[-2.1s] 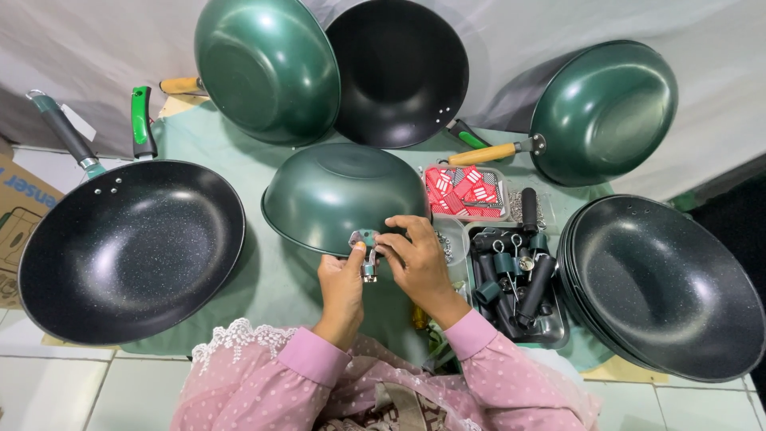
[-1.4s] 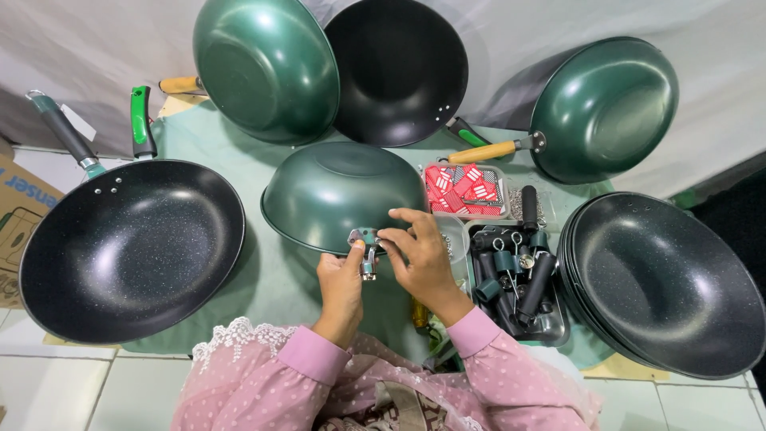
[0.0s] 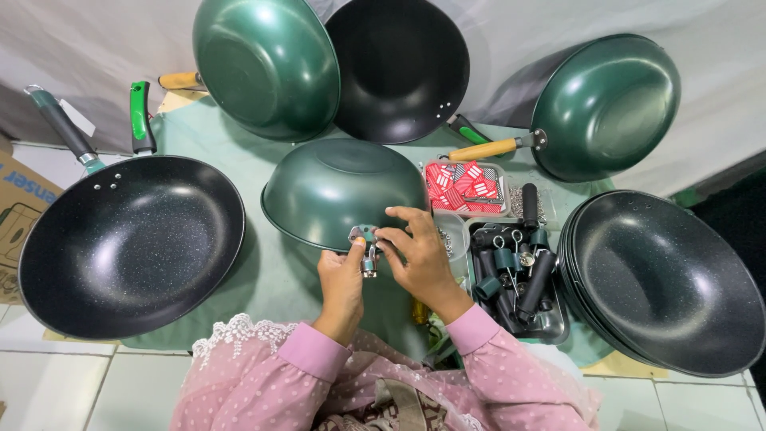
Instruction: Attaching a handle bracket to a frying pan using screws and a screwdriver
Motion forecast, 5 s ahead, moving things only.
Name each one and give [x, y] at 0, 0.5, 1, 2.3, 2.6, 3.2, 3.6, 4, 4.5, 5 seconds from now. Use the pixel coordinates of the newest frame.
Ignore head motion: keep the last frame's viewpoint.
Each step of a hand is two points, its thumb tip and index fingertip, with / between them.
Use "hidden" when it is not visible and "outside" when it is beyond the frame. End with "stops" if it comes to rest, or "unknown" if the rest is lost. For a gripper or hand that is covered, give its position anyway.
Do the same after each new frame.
right hand: [378, 239]/[377, 234] [378, 238]/[379, 236] [375, 238]/[383, 237] [375, 237]/[381, 235] [383, 230]/[388, 230] [380, 236]/[379, 233] [378, 235]/[380, 234] [377, 236]/[380, 234] [377, 237]/[381, 234] [388, 227]/[391, 226]

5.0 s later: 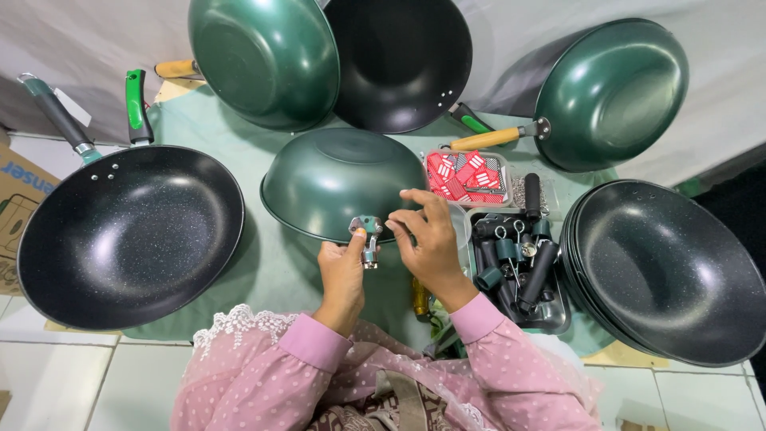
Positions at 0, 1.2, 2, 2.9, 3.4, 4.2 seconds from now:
right hand: [388, 218]/[391, 217] [377, 229]/[379, 228] stops

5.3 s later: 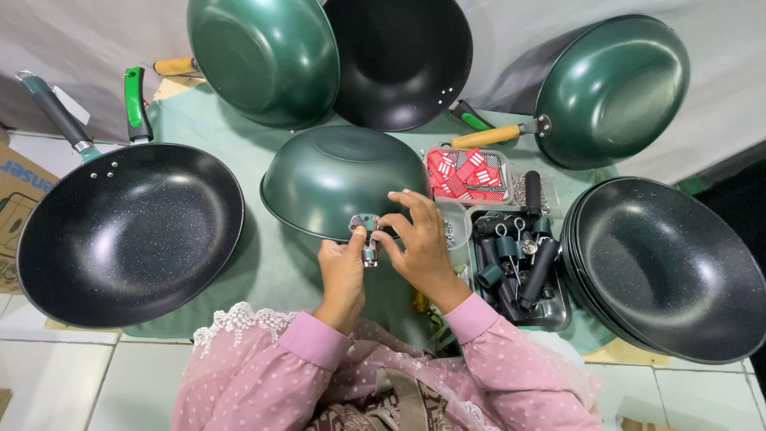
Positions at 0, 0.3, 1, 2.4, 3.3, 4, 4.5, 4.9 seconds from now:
right hand: [373, 230]/[381, 225] [376, 228]/[378, 226] [379, 223]/[382, 217] [382, 219]/[387, 214] [373, 228]/[384, 227] [403, 209]/[403, 198] [375, 229]/[377, 224] [374, 228]/[381, 226]

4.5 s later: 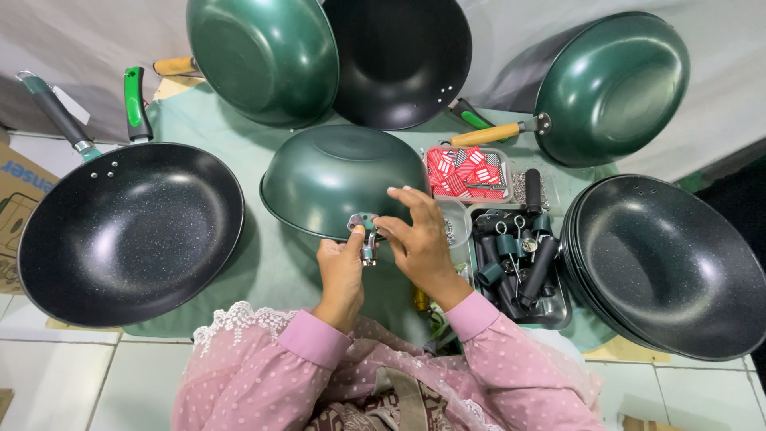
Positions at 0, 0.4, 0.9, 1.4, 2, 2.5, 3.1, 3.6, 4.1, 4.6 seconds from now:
right hand: [375, 227]/[377, 223] [374, 227]/[381, 225] [389, 214]/[393, 213] [388, 215]/[386, 212] [375, 226]/[381, 225] [372, 227]/[387, 225] [380, 221]/[381, 215] [380, 227]/[376, 225] [374, 227]/[382, 226] [379, 221]/[388, 221]

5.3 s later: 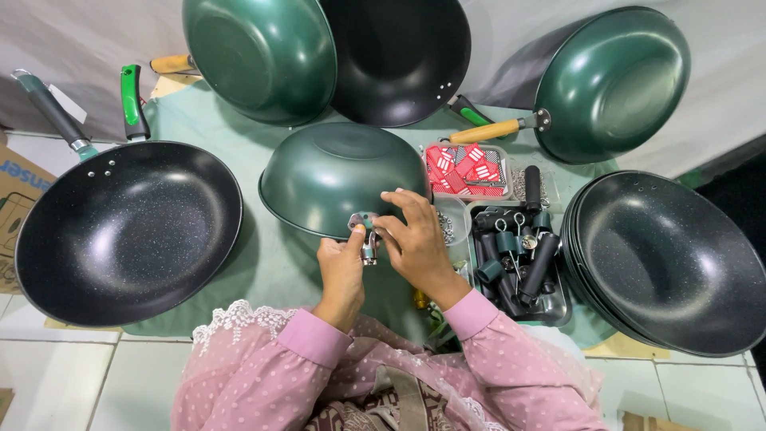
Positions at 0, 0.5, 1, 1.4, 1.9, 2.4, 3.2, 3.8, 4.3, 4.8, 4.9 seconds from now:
right hand: [377, 224]/[377, 223] [371, 224]/[382, 224] [388, 210]/[391, 210] [374, 225]/[376, 219] [373, 223]/[381, 224] [371, 223]/[383, 224] [373, 224]/[376, 222] [383, 219]/[390, 216] [447, 197]/[449, 194] [437, 234]/[435, 228] [434, 231]/[435, 228]

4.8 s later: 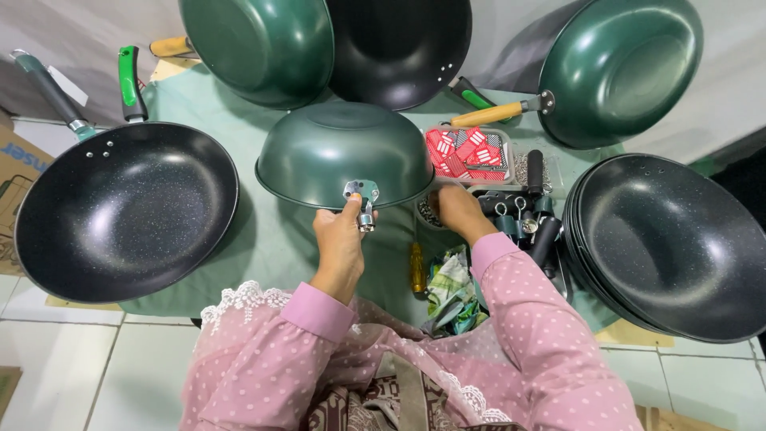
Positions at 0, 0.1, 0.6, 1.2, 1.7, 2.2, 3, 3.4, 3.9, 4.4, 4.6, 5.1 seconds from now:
small metal screw: hidden hidden hidden [445, 160] [393, 245] hidden hidden [354, 188] [358, 187] [356, 182] [357, 181] [359, 187]
left hand: [356, 199]/[342, 196] [357, 199]/[343, 195] [358, 199]/[343, 194] [359, 197]/[344, 195] [360, 195]/[347, 192] [361, 197]/[348, 195] [359, 192]/[346, 190] [360, 190]/[345, 188] [363, 194]/[351, 190] [364, 193]/[356, 189] [366, 190]/[358, 194] [367, 195]/[358, 199]
right hand: [440, 208]/[439, 203] [438, 205]/[439, 202] [430, 209]/[435, 204] [448, 162]/[450, 157] [393, 250]/[392, 244] [369, 206]/[368, 191] [359, 201]/[345, 185] [356, 209]/[342, 202] [356, 223]/[355, 223] [376, 248]/[391, 243] [442, 229]/[439, 224] [445, 208]/[445, 206]

